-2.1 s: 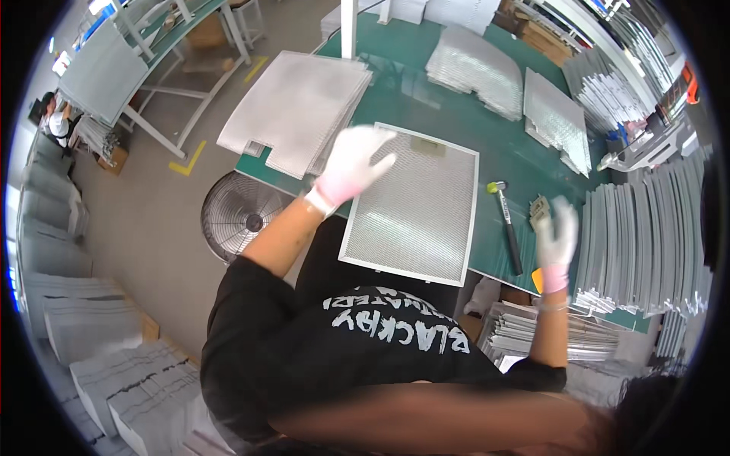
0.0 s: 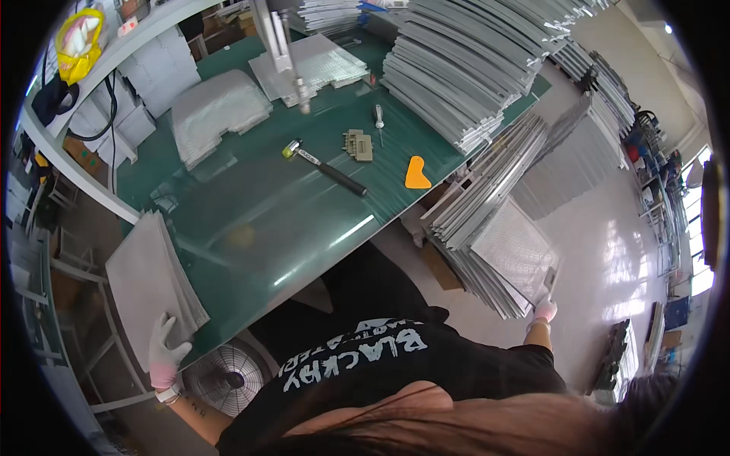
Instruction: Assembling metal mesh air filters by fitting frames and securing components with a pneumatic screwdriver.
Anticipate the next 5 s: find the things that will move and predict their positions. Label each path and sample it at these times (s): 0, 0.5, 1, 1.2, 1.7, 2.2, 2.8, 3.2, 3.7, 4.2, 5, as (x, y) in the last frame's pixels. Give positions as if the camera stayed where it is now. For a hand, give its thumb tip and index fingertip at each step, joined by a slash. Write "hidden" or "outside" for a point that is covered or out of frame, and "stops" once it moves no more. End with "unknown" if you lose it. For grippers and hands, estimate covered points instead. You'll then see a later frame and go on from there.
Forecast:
framed metal mesh filter: (516, 251) (513, 252) (518, 256) (518, 255) (495, 223) stops
fine notched mesh sheet: (151, 285) (151, 285) (151, 285) (151, 285) (147, 290) (166, 295) (189, 293) (174, 209) (233, 210) (247, 200) (219, 216)
fine notched mesh sheet: hidden hidden hidden hidden hidden hidden (192, 306) (190, 306) (205, 281) (182, 261) hidden
left hand: (188, 344)/(170, 318) (185, 329)/(157, 326) (187, 331)/(159, 330) (188, 330)/(159, 330) (144, 335)/(141, 349) (222, 330)/(202, 342) (200, 365)/(184, 370) (163, 373)/(152, 362) (178, 337)/(180, 350) (188, 340)/(169, 330) (180, 164)/(159, 162)
right hand: (548, 291)/(545, 297) (523, 247)/(529, 243) (469, 259)/(473, 247) (470, 260)/(476, 246) (413, 220)/(409, 205) (324, 228)/(313, 213) (246, 280)/(233, 247) (264, 229)/(256, 200) (320, 210)/(308, 192) (344, 199)/(330, 180) (314, 237)/(299, 219)

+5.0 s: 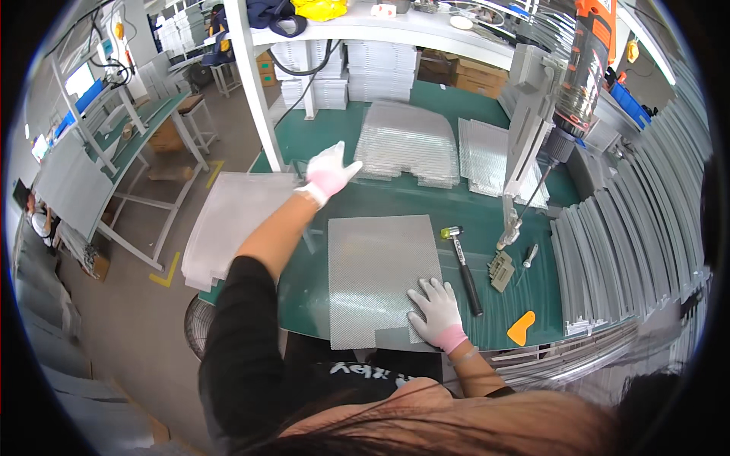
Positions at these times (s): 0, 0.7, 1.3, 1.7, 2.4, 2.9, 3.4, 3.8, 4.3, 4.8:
shiny notched mesh sheet: (408, 142) (403, 127) (378, 244) (383, 259) (385, 261) (385, 261) (385, 261) (385, 261) hidden hidden
coarse expanded metal mesh sheet: (496, 160) (496, 160) (496, 160) (496, 160) (496, 160) (513, 163) (390, 156) (379, 220) (384, 257) (384, 260)
left hand: (357, 164)/(340, 146) (333, 131)/(337, 117) (340, 297)/(313, 268) (348, 297)/(321, 266) (345, 297)/(337, 264) (338, 294)/(333, 268) (335, 296)/(354, 258) (312, 285)/(304, 257) (351, 294)/(336, 265) (350, 294)/(335, 265)
right hand: (413, 314)/(413, 291) (412, 304)/(414, 282) (427, 297)/(458, 260) (427, 297)/(449, 266) (438, 278)/(445, 258) (485, 162)/(485, 160) (427, 247)/(421, 230) (432, 282)/(462, 236) (424, 290)/(451, 256) (421, 290)/(440, 266)

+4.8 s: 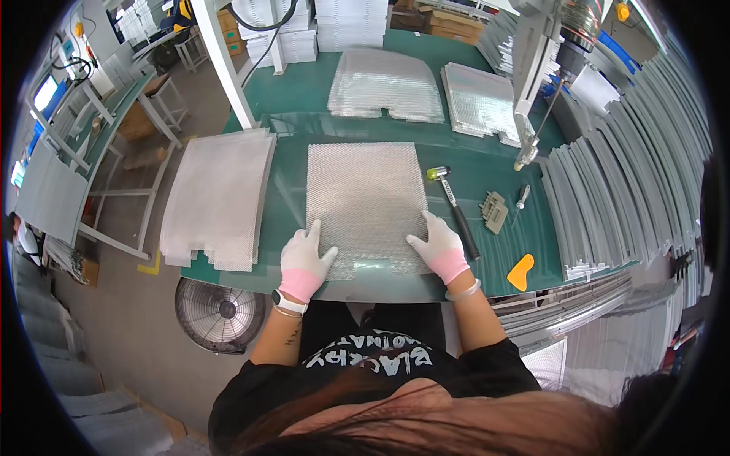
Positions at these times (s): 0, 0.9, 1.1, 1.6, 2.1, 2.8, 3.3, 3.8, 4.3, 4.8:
coarse expanded metal mesh sheet: (367, 207) (369, 236) (369, 236) (369, 238) (369, 236) (368, 244) (368, 244) (366, 243) (372, 241) (381, 255)
gray plastic latch: (495, 218) (497, 233) (396, 337) (358, 322) (384, 315) (379, 312) (376, 318) (375, 317) (380, 309) (413, 322)
left hand: (335, 250)/(316, 220) (331, 312)/(322, 305) (305, 306)/(314, 325) (323, 295)/(333, 301) (351, 296)/(363, 296) (356, 308)/(367, 309) (365, 313)/(374, 315) (359, 312)/(370, 312) (367, 329)/(376, 326) (408, 302)/(419, 271)
right hand: (411, 237)/(428, 210) (499, 239)/(504, 210) (404, 330)/(398, 307) (361, 325)/(373, 309) (388, 315)/(380, 306) (379, 311)/(378, 310) (406, 299)/(400, 303) (403, 298)/(397, 304) (399, 303)/(390, 302) (428, 309)/(413, 306)

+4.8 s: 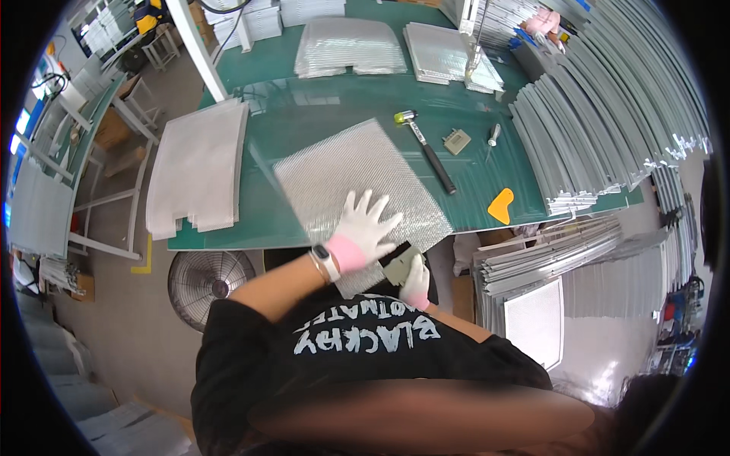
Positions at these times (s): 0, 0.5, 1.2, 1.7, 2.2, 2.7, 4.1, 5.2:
coarse expanded metal mesh sheet: (359, 199) (357, 212) (342, 161) (342, 161) (342, 161) (342, 161) (326, 149) (315, 99)
gray plastic latch: (400, 267) (404, 266) (346, 210) (346, 210) (346, 210) (346, 210) (329, 190) (329, 202)
bendable aluminum frame strip: hidden hidden (544, 243) (355, 237) (356, 316) (361, 323) (360, 324) (350, 318)
left hand: (392, 244)/(399, 212) (391, 259)/(399, 233) (384, 296)/(393, 287) (349, 231)/(362, 221) (261, 253)/(290, 268) (347, 266)/(353, 250) (378, 204)/(388, 195) (217, 218)/(221, 186)
right hand: (414, 252)/(398, 251) (401, 252)/(397, 252) (467, 252)/(468, 253) (337, 319)/(323, 304) (610, 230)/(602, 230) (410, 179)/(405, 183) (383, 170)/(382, 171) (434, 170)/(429, 149)

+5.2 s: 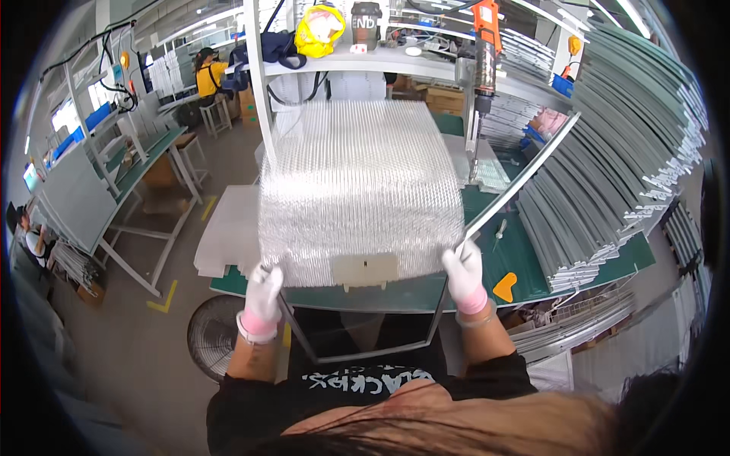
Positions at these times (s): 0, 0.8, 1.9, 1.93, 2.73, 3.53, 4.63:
coarse expanded metal mesh sheet: (360, 194) (375, 155) (377, 247) (378, 248) (381, 246) (383, 277) (385, 290)
gray plastic latch: (364, 269) (374, 239) (375, 285) (376, 287) (377, 276) hidden (380, 264)
bendable aluminum frame strip: (371, 353) (373, 292) (376, 289) (376, 291) (377, 277) (536, 216) (549, 245)
left hand: (280, 262)/(286, 241) (320, 239)/(316, 230) (320, 265)/(317, 247) (319, 264)/(317, 246) (317, 250)/(303, 228) (297, 283)/(307, 285) (301, 278)/(331, 272)
right hand: (442, 246)/(439, 231) (434, 233)/(433, 226) (444, 250)/(442, 240) (445, 250)/(442, 241) (469, 203)/(465, 199) (484, 248)/(474, 257) (474, 266)/(470, 266)

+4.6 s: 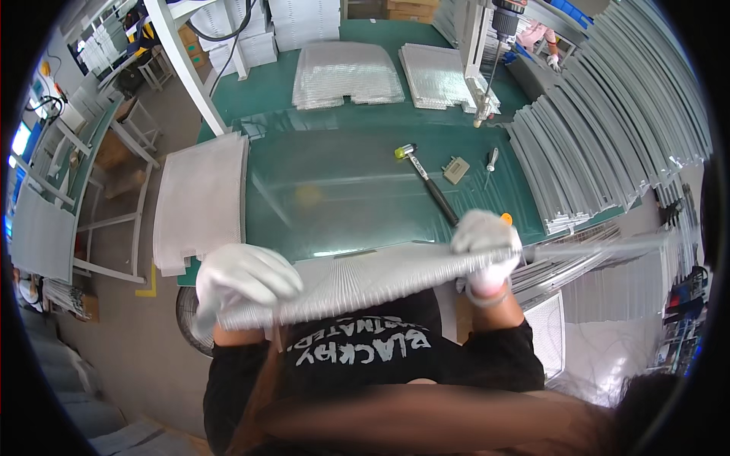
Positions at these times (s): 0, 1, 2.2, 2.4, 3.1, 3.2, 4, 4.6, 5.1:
coarse expanded metal mesh sheet: (365, 280) (376, 320) (345, 213) (356, 182) (367, 174) (368, 165) (383, 282) (359, 156) (361, 168)
gray plastic latch: (354, 252) (353, 254) (355, 216) (356, 207) (358, 201) (358, 200) (364, 230) stops
bendable aluminum frame strip: (582, 249) (352, 246) (563, 194) (356, 209) (360, 196) (358, 203) (362, 226) stops
left hand: (256, 307)/(292, 286) (302, 279)/(310, 263) (199, 289)/(219, 199) (252, 191)/(242, 160) (284, 175)/(278, 161) (276, 161)/(270, 149) (314, 251)/(312, 237) (329, 227)/(296, 212) (304, 217)/(295, 185)
right hand: (477, 248)/(470, 243) (493, 327)/(479, 311) (449, 188)/(446, 186) (471, 158)/(467, 146) (485, 162)/(474, 152) (478, 149)/(472, 139) (500, 242)/(490, 236) (461, 113)/(457, 114) (467, 123)/(459, 125)

